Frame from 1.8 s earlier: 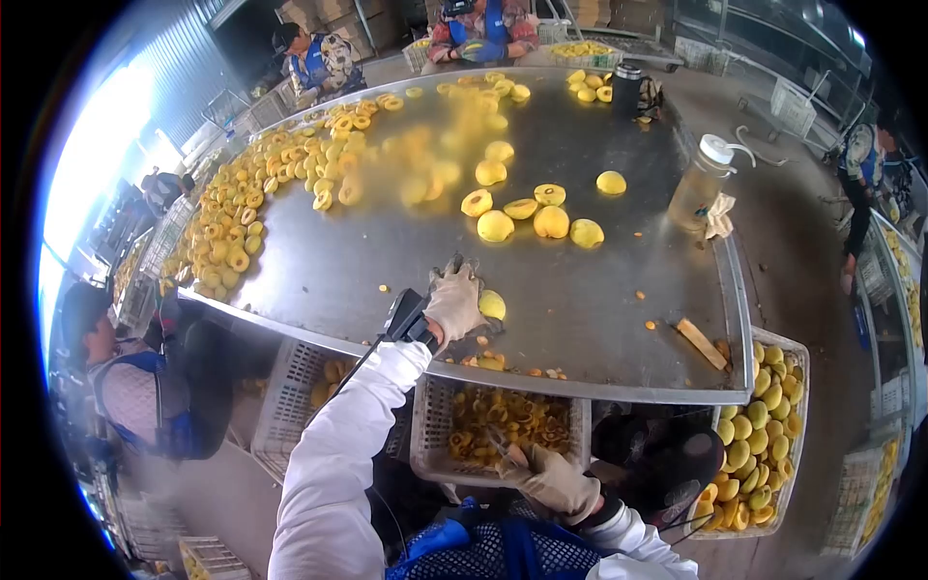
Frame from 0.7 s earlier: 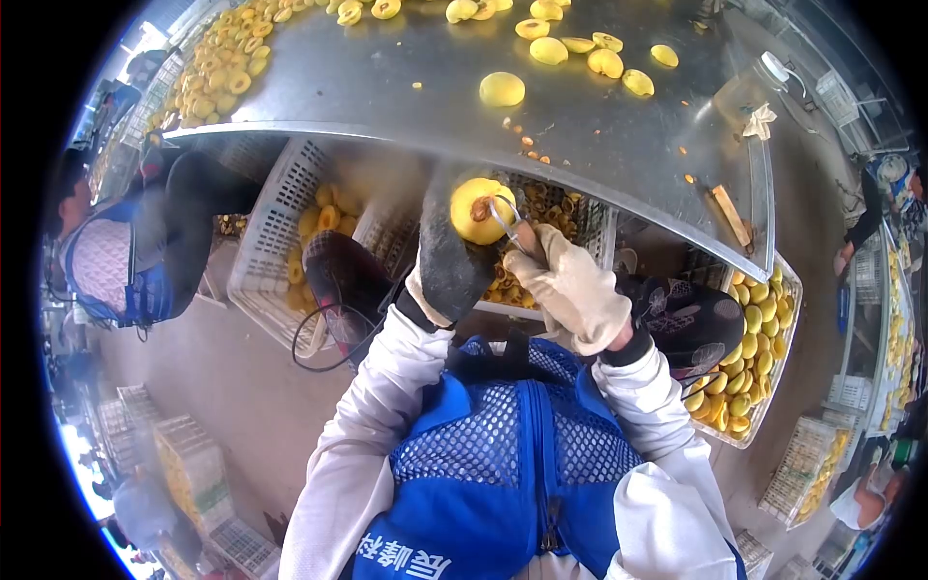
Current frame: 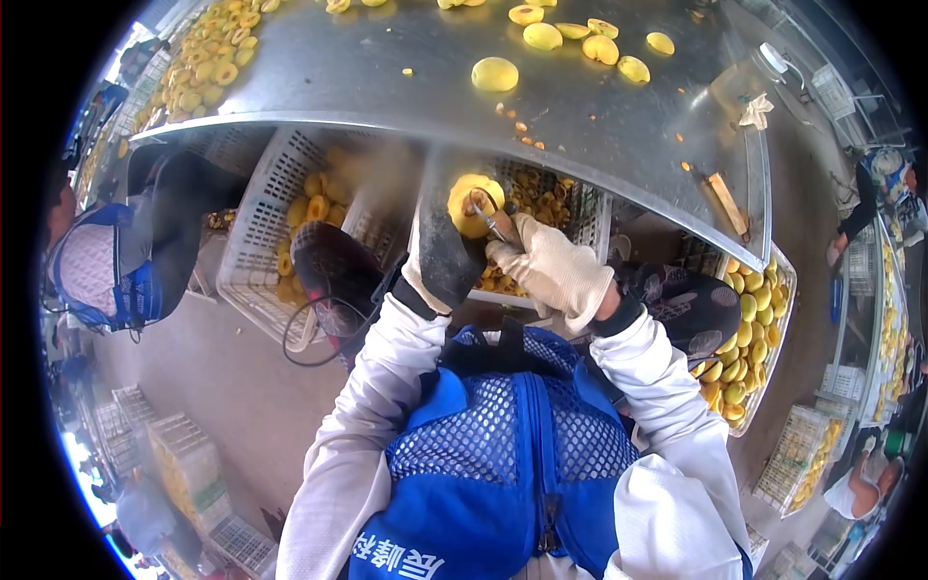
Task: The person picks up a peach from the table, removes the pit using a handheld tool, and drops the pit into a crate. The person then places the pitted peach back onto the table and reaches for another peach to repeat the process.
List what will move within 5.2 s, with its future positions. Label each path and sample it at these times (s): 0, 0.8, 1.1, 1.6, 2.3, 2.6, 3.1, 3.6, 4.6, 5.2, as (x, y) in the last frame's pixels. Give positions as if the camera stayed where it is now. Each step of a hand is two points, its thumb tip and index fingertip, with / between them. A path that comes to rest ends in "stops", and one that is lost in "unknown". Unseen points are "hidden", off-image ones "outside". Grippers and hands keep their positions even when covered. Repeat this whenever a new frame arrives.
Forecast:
pitting tool with wooden handle: (497, 222) (500, 227) (501, 230) (550, 184) (502, 212) (506, 230) (508, 252) (515, 251) (572, 208) (500, 201)
yellow peach half: (476, 204) (477, 212) (477, 214) (512, 202) (476, 205) (484, 219) (491, 242) (479, 204) hidden hidden
yellow peach half: (494, 74) (494, 74) (494, 74) (494, 74) (494, 74) (494, 74) (494, 74) (494, 74) (478, 65) (470, 190)
left hand: (501, 233)/(483, 169) (501, 221)/(486, 191) (504, 236)/(477, 178) (518, 237)/(514, 194) (502, 221)/(481, 172) (491, 228)/(492, 201) (493, 240)/(521, 209) (496, 214)/(495, 176) (462, 58)/(485, 53) (489, 219)/(464, 158)
right hand: (488, 248)/(512, 249) (493, 249)/(519, 248) (494, 257)/(516, 256) (532, 184)/(527, 195) (501, 236)/(518, 228) (504, 247)/(514, 237) (508, 273)/(527, 282) (541, 241)/(518, 286) (577, 212)/(558, 240) (495, 218)/(497, 218)

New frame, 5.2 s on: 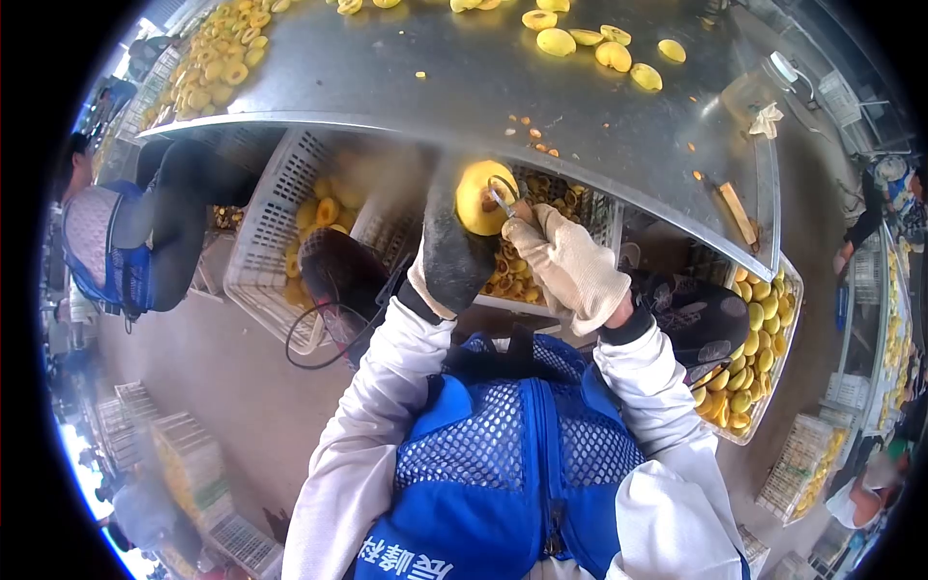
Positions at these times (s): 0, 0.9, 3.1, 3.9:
pitting tool with wooden handle: (515, 209) (513, 247) hidden hidden
yellow peach half: (486, 197) (491, 236) (454, 228) (253, 243)
left hand: (504, 227)/(480, 165) (527, 254)/(528, 223) (451, 213)/(455, 199) (239, 207)/(254, 182)
right hand: (511, 225)/(511, 226) (516, 271)/(525, 262) (478, 266)/(484, 237) (460, 234)/(469, 158)

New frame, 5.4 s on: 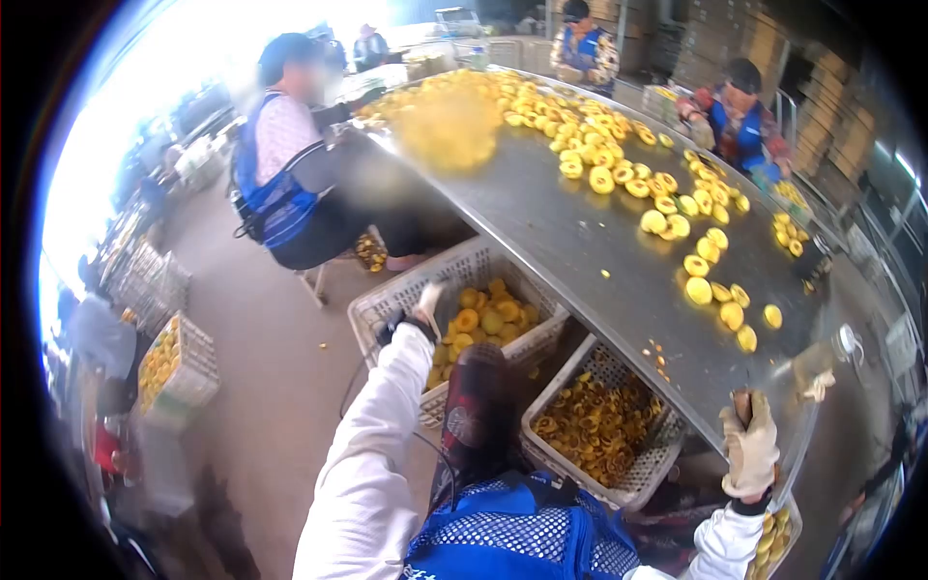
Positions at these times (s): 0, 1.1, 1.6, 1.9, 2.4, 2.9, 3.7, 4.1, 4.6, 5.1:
pitting tool with wooden handle: (742, 403) (714, 384) (712, 387) (709, 389) (708, 392) (736, 405) (779, 424) (745, 425) (755, 404) (716, 409)
yellow peach half: (654, 222) (654, 222) (654, 222) (654, 222) (654, 222) (654, 222) (654, 222) (658, 222) (672, 264) (691, 339)
orange-yellow peach half: (668, 231) (668, 231) (668, 231) (668, 231) (668, 231) (668, 231) (668, 231) (667, 233) (700, 321) (701, 350)
yellow peach half: (696, 265) (696, 265) (696, 265) (696, 265) (696, 265) (696, 265) (696, 265) (696, 265) (717, 340) (724, 361)
yellow peach half: (699, 290) (699, 290) (699, 290) (699, 290) (699, 290) (699, 290) (699, 290) (699, 290) (719, 371) (729, 397)
left hand: (458, 281)/(464, 281) (554, 179)/(539, 168) (581, 267)/(588, 259) (630, 110)/(626, 86) (679, 54)/outside (660, 59)/outside (655, 273)/(649, 247) (671, 229)/(665, 210) (692, 327)/(703, 306) (698, 335)/(700, 329)
right hand: (736, 407)/(743, 392) (708, 391)/(710, 390) (705, 393)/(709, 389) (700, 395)/(706, 392) (702, 391)/(705, 389) (702, 391)/(708, 385) (765, 458)/(767, 450) (734, 431)/(738, 426) (747, 409)/(744, 409) (715, 416)/(707, 415)

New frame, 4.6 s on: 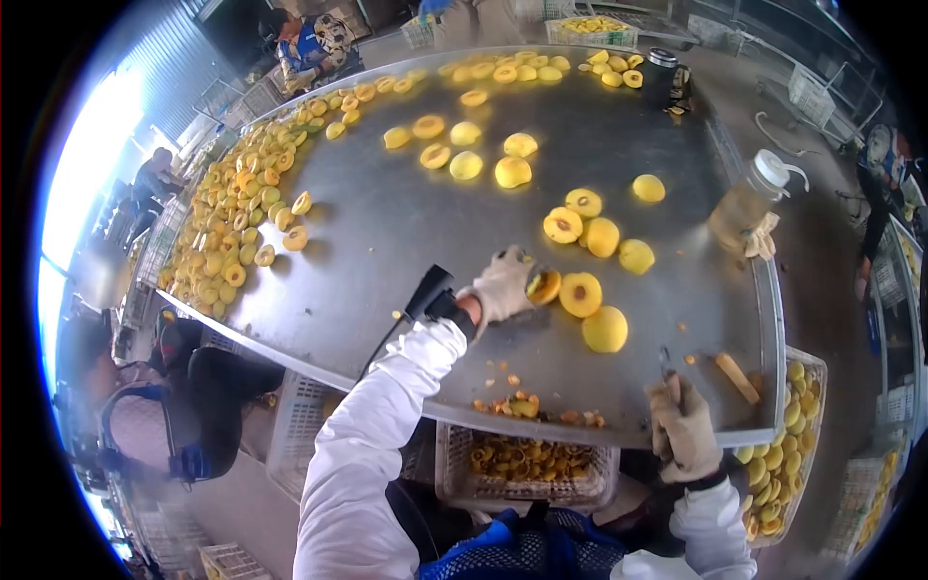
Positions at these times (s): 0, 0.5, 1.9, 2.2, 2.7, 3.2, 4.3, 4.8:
pitting tool with wooden handle: (670, 377) (595, 452) (523, 484) (525, 497) (530, 495) (528, 488) (523, 517) (505, 525)
yellow peach half: (452, 255) (499, 401) (495, 473) (496, 478) (507, 480) (509, 480) (509, 509) (439, 473)
orange-yellow peach half: (542, 286) (558, 331) stops
yellow peach half: (580, 293) (604, 318) stops
yellow peach half: (605, 329) (634, 358) stops
left hand: (535, 301)/(536, 261) (494, 403)/(505, 369) (507, 470)/(493, 442) (504, 471)/(499, 448) (509, 478)/(509, 444) (507, 488)/(513, 444) (515, 534)/(507, 465) (461, 479)/(413, 449)
right hand: (658, 397)/(656, 390) (591, 473)/(590, 454) (528, 509)/(541, 476) (528, 520)/(541, 488) (530, 519)/(535, 487) (529, 512)/(537, 482) (539, 520)/(517, 542) (522, 525)/(499, 540)

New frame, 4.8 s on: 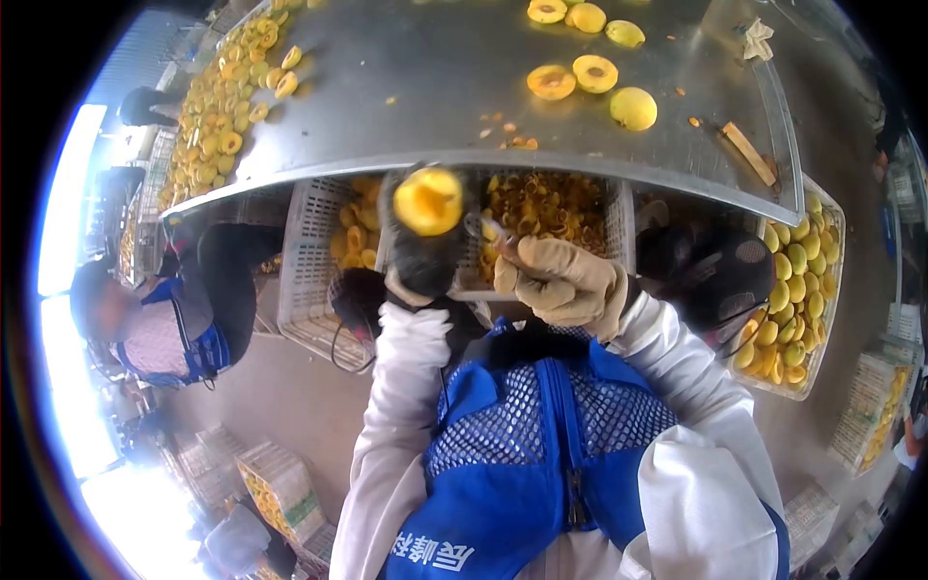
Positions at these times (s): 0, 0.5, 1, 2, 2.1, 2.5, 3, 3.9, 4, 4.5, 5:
pitting tool with wooden handle: (505, 245) (572, 216) (609, 171) (548, 220) (548, 223) (542, 238) (571, 237) (575, 190) (549, 193) (530, 209) (540, 192)
orange-yellow peach half: (551, 83) (551, 83) (525, 112) (528, 201) (532, 202) (517, 194) hidden hidden hidden hidden hidden
yellow peach half: (594, 72) (594, 72) (594, 72) (594, 72) (594, 72) (594, 72) (594, 72) (506, 158) (502, 171) (501, 191) (487, 177)
left hand: (455, 211)/(400, 171) (513, 67)/(493, 61) (543, 117)/(529, 84) (523, 205)/(539, 159) (531, 202)/(550, 165) (515, 199)/(520, 153) (449, 84)/(436, 75) (525, 163)/(503, 116) (526, 168)/(500, 123) (521, 175)/(499, 133) (525, 192)/(492, 142)
right hand: (524, 241)/(499, 273) (575, 229)/(572, 248) (605, 186)/(596, 181) (551, 238)/(558, 221) (552, 243)/(557, 230) (563, 228)/(543, 268) (572, 251)/(562, 240) (572, 208)/(574, 211) (551, 207)/(561, 210) (526, 230)/(544, 234) (526, 206)/(528, 214)

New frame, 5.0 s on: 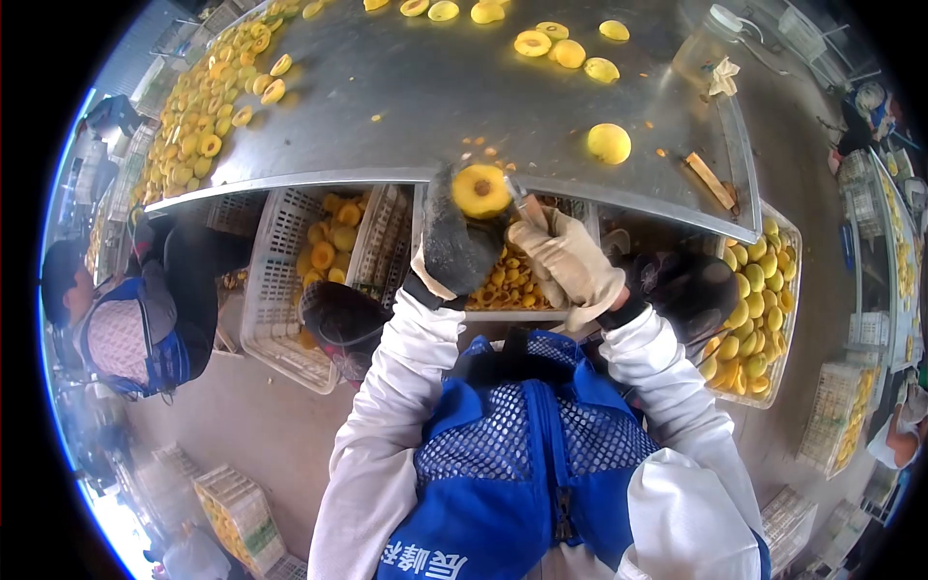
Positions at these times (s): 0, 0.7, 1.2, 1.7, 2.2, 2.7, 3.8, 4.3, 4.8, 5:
pitting tool with wooden handle: (526, 207) (517, 210) (520, 217) (514, 239) (503, 250) (499, 252) (491, 254) (498, 269) (526, 267) (557, 257)
yellow peach half: (480, 190) (513, 246) (502, 216) (479, 219) (470, 228) (471, 231) (473, 228) (487, 240) (347, 220) hidden
left hand: (511, 208)/(485, 159) (528, 230)/(535, 214) (474, 192)/(505, 192) (496, 223)/(470, 180) (482, 236)/(449, 181) (478, 238)/(446, 182) (479, 234)/(457, 186) (492, 236)/(492, 198) (347, 215)/(327, 191) (355, 147)/(342, 134)
right hand: (514, 218)/(513, 228) (527, 236)/(532, 209) (517, 236)/(525, 219) (516, 263)/(526, 243) (512, 274)/(519, 248) (503, 274)/(509, 251) (498, 281)/(508, 253) (513, 279)/(502, 298) (531, 288)/(522, 271) (557, 275)/(557, 282)

